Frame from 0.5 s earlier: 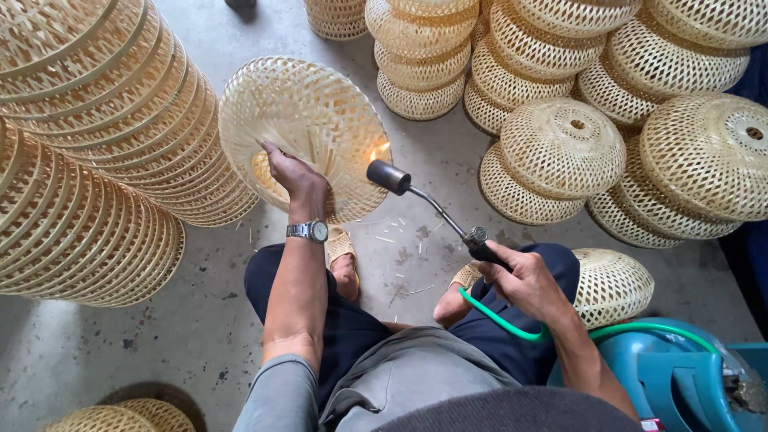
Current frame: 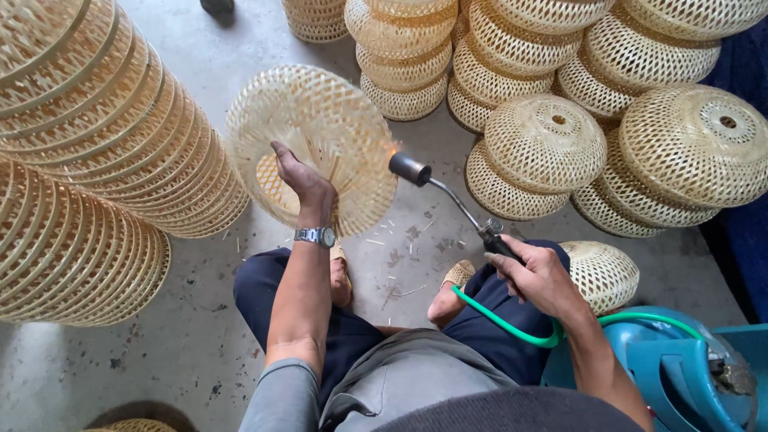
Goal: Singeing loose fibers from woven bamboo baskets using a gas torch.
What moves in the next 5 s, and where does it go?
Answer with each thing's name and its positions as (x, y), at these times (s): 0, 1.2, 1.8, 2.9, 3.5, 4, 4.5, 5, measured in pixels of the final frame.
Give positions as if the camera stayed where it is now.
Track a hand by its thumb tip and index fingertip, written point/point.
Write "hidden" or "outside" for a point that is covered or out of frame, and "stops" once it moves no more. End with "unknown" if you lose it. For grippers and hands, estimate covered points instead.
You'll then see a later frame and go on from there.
round woven bamboo basket: (312, 149) (304, 146) (287, 129) (316, 161) (304, 147) (295, 135) (286, 133) (318, 161)
gas torch with green hose: (466, 212) (466, 212) (468, 202) (463, 200) (465, 189) (469, 190) (459, 196) (451, 197)
left hand: (272, 145)/(282, 127) (331, 155)/(312, 149) (345, 186)/(326, 165) (304, 158)/(307, 168) (305, 168)/(294, 160) (320, 171)/(300, 158) (332, 175)/(305, 162) (325, 168)/(317, 180)
right hand: (497, 262)/(489, 241) (495, 261)/(492, 241) (504, 248)/(494, 238) (504, 249)/(497, 243) (506, 233)/(503, 237) (512, 238)/(504, 224) (500, 238)/(492, 211) (496, 244)/(489, 213)

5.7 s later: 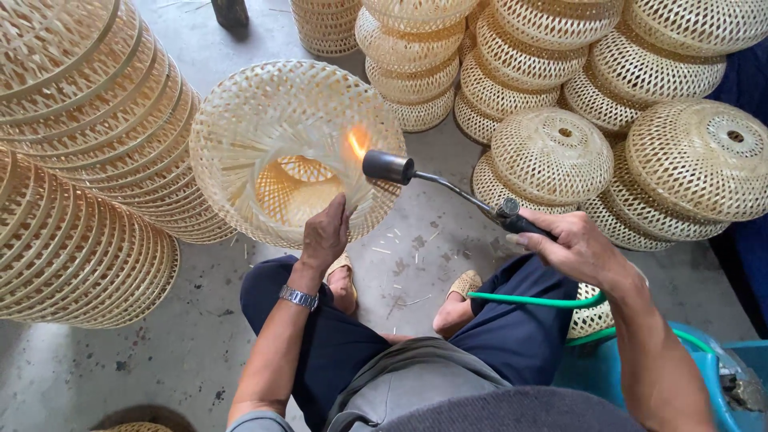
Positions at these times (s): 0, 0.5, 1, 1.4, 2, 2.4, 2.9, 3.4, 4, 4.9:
round woven bamboo basket: (296, 152) (321, 154) (337, 195) (301, 203) (291, 188) (297, 175) (299, 170) (295, 175) stops
gas torch with green hose: (468, 197) (500, 146) (547, 148) (546, 147) (549, 147) (544, 160) (527, 166) (507, 187) (486, 188) (468, 192)
left hand: (349, 211)/(344, 197) (342, 228)/(340, 221) (290, 191)/(295, 158) (245, 176)/(268, 151) (259, 219)/(278, 195) (255, 203)/(275, 175) (264, 219)/(278, 195) (262, 222)/(274, 196) (247, 223)/(262, 199) (245, 209)/(254, 189)
right hand: (523, 238)/(518, 207) (555, 187)/(543, 159) (616, 184)/(600, 174) (613, 184)/(593, 178) (619, 186)/(596, 178) (610, 196)/(589, 185) (586, 205)/(572, 193) (560, 222)/(547, 202) (534, 228)/(528, 204) (522, 232)/(511, 204)

